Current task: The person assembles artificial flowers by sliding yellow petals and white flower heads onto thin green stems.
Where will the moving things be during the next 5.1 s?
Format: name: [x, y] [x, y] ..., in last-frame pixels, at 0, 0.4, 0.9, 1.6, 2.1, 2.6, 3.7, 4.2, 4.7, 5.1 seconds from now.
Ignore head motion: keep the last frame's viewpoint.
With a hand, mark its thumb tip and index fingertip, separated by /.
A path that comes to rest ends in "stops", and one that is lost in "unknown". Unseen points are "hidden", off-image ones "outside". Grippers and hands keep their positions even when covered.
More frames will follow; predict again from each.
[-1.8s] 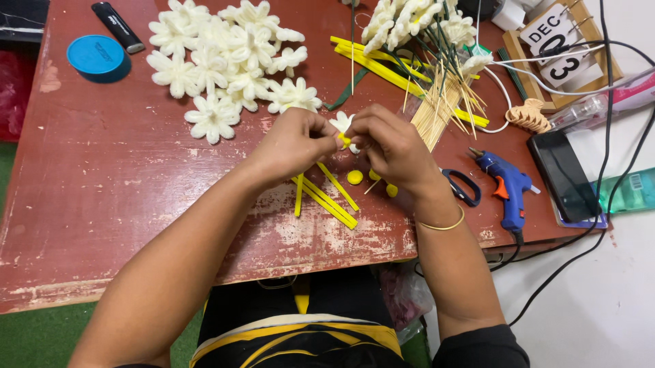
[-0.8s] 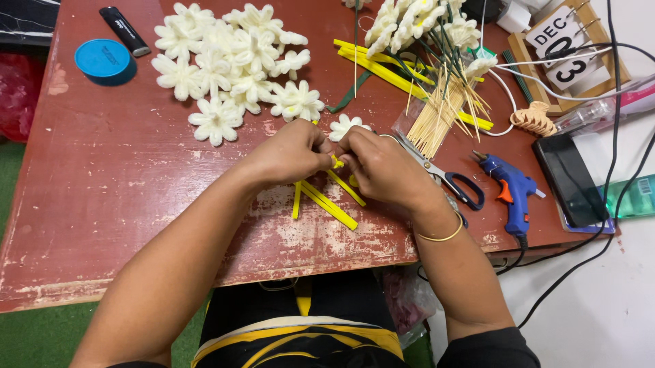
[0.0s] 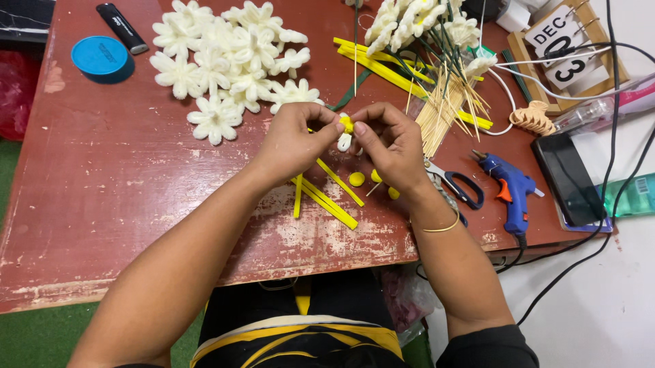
coiled yellow pipe cleaner: [346, 124] [344, 124] [340, 132] [345, 133] [346, 131] [345, 115] [355, 127] [362, 152] [367, 174] [367, 174]
yellow pipe cleaner: [300, 181] [300, 181] [300, 181] [300, 181] [300, 181] [300, 181] [300, 181] [301, 194] [383, 118] [386, 142]
left hand: [340, 128]/[344, 130] [340, 131]/[342, 137] [334, 136]/[334, 142] [340, 140]/[337, 145] [343, 138]/[341, 141] [336, 118]/[339, 116] [349, 134]/[358, 107] [308, 89]/[315, 79] [346, 133]/[348, 118] [337, 129]/[341, 123]
right hand: [358, 125]/[354, 119] [351, 127]/[351, 124] [344, 132]/[347, 137] [345, 142]/[348, 140] [347, 133]/[349, 129] [365, 109]/[353, 105] [354, 126]/[360, 113] [305, 160]/[300, 150] [362, 109]/[356, 108] [381, 96]/[381, 97]

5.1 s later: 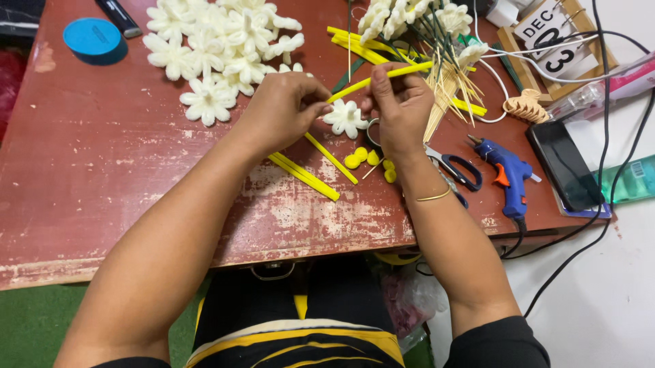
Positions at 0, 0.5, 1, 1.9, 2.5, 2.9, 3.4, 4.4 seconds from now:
yellow pipe cleaner: [377, 79] [390, 87] [389, 92] [352, 100] [355, 104] [350, 86] [331, 96] [341, 103]
left hand: [330, 110]/[334, 104] [332, 99]/[331, 92] [332, 105]/[336, 103] [324, 101]/[309, 97] [347, 105]/[345, 110] [332, 89]/[336, 90] [321, 81]/[317, 86] [340, 98]/[334, 107]
right hand: [374, 71]/[373, 74] [338, 86]/[333, 81] [358, 85]/[359, 76] [352, 96]/[350, 94] [363, 87]/[356, 85] [348, 91]/[349, 81] [333, 105]/[337, 95] [347, 103]/[353, 115]

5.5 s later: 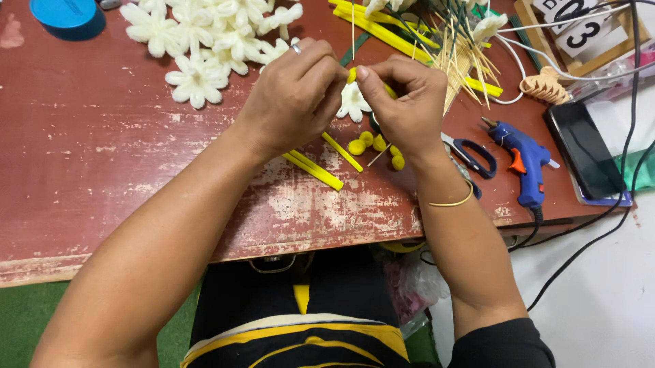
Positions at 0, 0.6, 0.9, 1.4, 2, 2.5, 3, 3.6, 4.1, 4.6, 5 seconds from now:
yellow pipe cleaner: [353, 76] [339, 63] [336, 73] [341, 80] [346, 82] [341, 84] [345, 70] [341, 81] [342, 85] [341, 66] [343, 70]
left hand: [341, 71]/[332, 83] [329, 61]/[324, 72] [326, 69]/[322, 72] [326, 76]/[322, 81] [339, 84]/[338, 95] [335, 90]/[332, 100] [342, 77]/[336, 87] [337, 87]/[331, 101] [336, 86]/[324, 90] [328, 70]/[326, 79] [334, 78]/[329, 86]
right hand: [358, 67]/[359, 82] [338, 85]/[340, 63] [346, 81]/[347, 85] [342, 86]/[343, 86] [355, 86]/[355, 88] [360, 88]/[346, 81] [354, 75]/[353, 74] [344, 84]/[340, 72] [345, 82]/[348, 76] [354, 70]/[349, 62] [359, 73]/[353, 71]

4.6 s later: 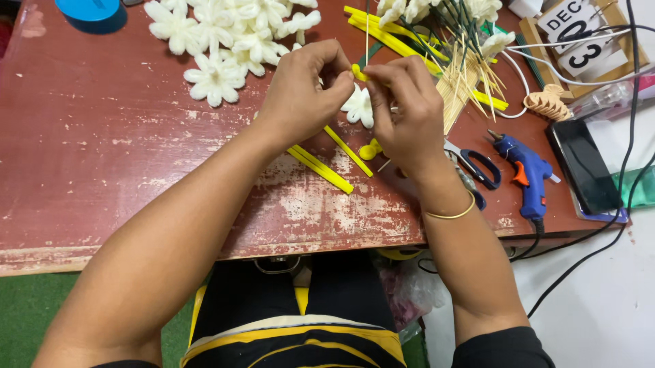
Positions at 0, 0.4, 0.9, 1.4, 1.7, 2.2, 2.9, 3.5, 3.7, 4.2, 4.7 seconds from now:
yellow pipe cleaner: [358, 73] [362, 77] [362, 79] [375, 98] [376, 101] [370, 76] [371, 80] [367, 91] [368, 92] [370, 79] [355, 73]
left hand: [345, 76]/[342, 85] [352, 84]/[347, 91] [354, 86]/[347, 96] [360, 118]/[348, 127] [368, 108]/[368, 104] [367, 81]/[362, 92] [364, 82]/[357, 85] [354, 85]/[343, 90] [355, 87]/[346, 93] [361, 86]/[354, 93] [344, 74]/[338, 86]
right hand: [372, 78]/[367, 70] [377, 80]/[371, 78] [374, 83]/[367, 80] [366, 96]/[384, 86] [374, 85]/[386, 88] [375, 80]/[379, 86] [367, 86]/[369, 66] [369, 95]/[366, 86] [365, 95]/[363, 88] [370, 86]/[368, 66] [367, 89]/[369, 83]

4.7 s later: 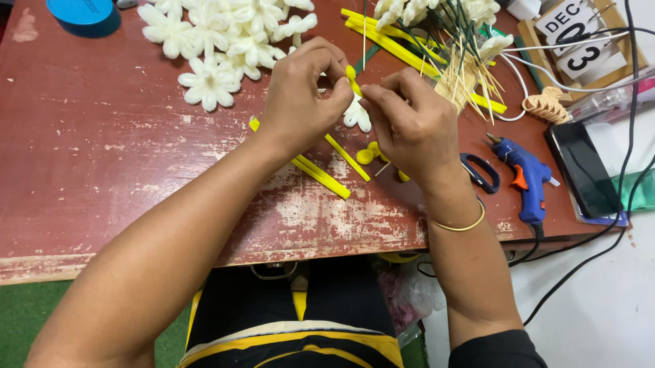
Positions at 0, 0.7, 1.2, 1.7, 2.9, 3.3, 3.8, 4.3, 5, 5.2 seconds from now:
yellow pipe cleaner: [352, 79] [362, 102] [366, 108] [368, 105] [376, 103] [377, 87] [369, 82] [368, 76] [355, 85] [359, 99]
left hand: [341, 79]/[335, 92] [347, 102]/[349, 105] [364, 99]/[344, 99] [359, 108]/[352, 102] [369, 109]/[371, 111] [376, 90]/[370, 97] [363, 89]/[362, 96] [365, 82]/[362, 93] [342, 83]/[342, 91] [346, 99]/[345, 111]
right hand: [364, 94]/[366, 88] [367, 96]/[370, 92] [365, 96]/[368, 105] [365, 90]/[370, 108] [373, 81]/[369, 90] [380, 74]/[382, 108] [372, 83]/[373, 79] [377, 85]/[379, 79] [370, 82]/[376, 81] [388, 77]/[375, 86]

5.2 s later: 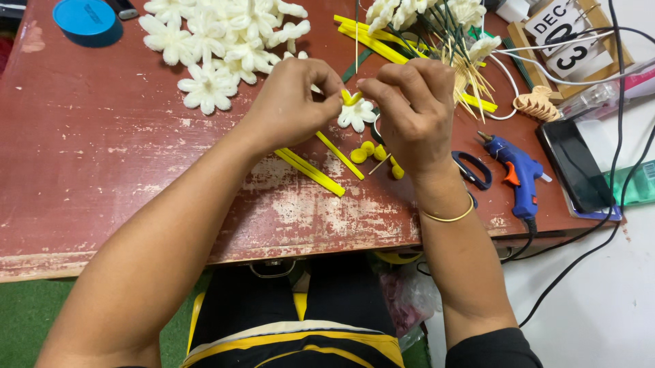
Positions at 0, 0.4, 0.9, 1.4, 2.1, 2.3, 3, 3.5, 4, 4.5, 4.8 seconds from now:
yellow pipe cleaner: [349, 98] [358, 111] [364, 97] [361, 81] [366, 85] [364, 79] [365, 85] [357, 69] [355, 89] [356, 100] [355, 120]
left hand: [337, 98]/[337, 110] [344, 122]/[346, 123] [358, 98]/[360, 98] [357, 83]/[355, 89] [362, 83]/[360, 88] [361, 80]/[359, 86] [355, 89]/[351, 94] [347, 72]/[342, 78] [343, 92]/[339, 98] [349, 99]/[344, 110] [340, 123]/[342, 127]
right hand: [375, 75]/[364, 85] [389, 97]/[367, 91] [367, 91]/[368, 95] [370, 86]/[367, 79] [378, 83]/[372, 80] [373, 80]/[369, 79] [366, 89]/[367, 83] [377, 79]/[377, 73] [374, 86]/[369, 87] [373, 94]/[367, 95] [359, 100]/[361, 100]

